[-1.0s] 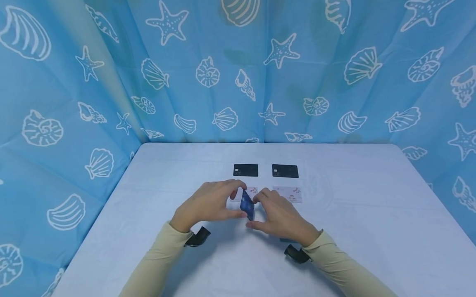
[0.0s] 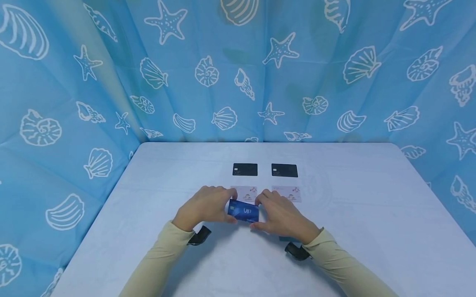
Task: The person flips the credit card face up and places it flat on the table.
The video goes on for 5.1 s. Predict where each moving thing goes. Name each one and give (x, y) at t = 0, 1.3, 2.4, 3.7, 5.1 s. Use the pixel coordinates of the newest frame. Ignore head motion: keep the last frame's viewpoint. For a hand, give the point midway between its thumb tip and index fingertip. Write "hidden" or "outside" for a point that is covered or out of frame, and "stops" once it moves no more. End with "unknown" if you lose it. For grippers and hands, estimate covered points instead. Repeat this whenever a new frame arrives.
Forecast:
dark blue VIP card: (243, 211) (242, 219) (241, 220) (237, 220) (237, 220)
left hand: (240, 209) (238, 217) (238, 218) (249, 204) (284, 221)
right hand: (256, 215) (255, 221) (255, 221) (268, 193) (298, 217)

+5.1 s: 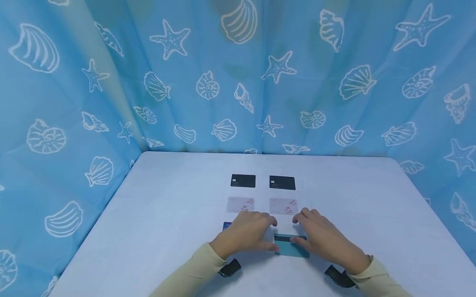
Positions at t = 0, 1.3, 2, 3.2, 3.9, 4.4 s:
teal VIP card: (291, 246) (286, 240) (287, 238) (287, 234) stops

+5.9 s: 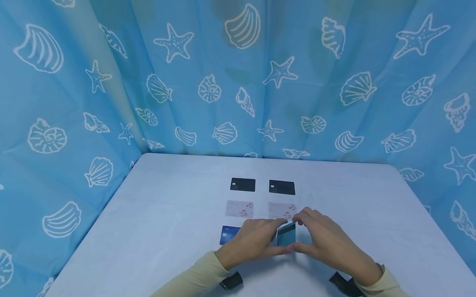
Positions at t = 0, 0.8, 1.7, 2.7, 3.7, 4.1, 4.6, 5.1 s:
left hand: (292, 231) (293, 232) (292, 226) (290, 220) (285, 220) (281, 221) (277, 224) (276, 229)

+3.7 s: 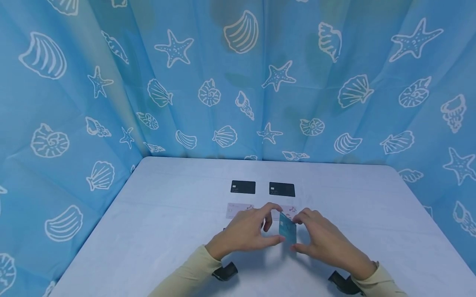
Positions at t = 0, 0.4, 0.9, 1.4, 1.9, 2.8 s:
teal VIP card: (288, 229) (286, 228) (286, 232) (285, 236) (285, 240) (284, 243)
left hand: (285, 221) (281, 222) (277, 226) (276, 230) (276, 235) (275, 237)
right hand: (293, 233) (295, 232) (296, 235) (294, 239) (295, 241) (294, 243)

